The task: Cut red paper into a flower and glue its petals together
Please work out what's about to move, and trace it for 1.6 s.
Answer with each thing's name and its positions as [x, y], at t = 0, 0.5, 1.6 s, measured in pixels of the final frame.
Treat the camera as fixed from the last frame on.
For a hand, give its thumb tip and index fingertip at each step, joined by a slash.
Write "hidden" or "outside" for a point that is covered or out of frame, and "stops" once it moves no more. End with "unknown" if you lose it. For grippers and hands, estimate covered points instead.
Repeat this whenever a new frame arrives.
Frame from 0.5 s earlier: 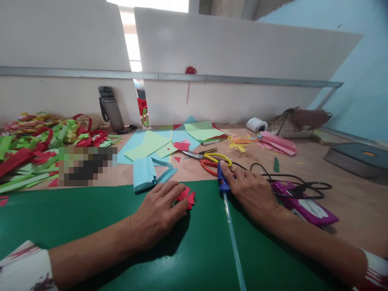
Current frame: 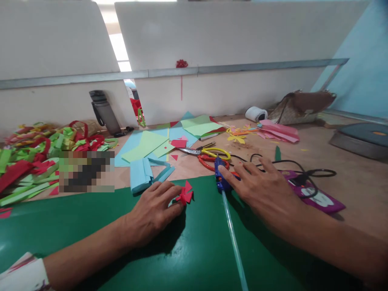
blue hot glue gun: [222, 175] [231, 176] [231, 176]
right hand: [242, 180]/[220, 168] [197, 193]/[196, 192] [190, 195]/[191, 201]

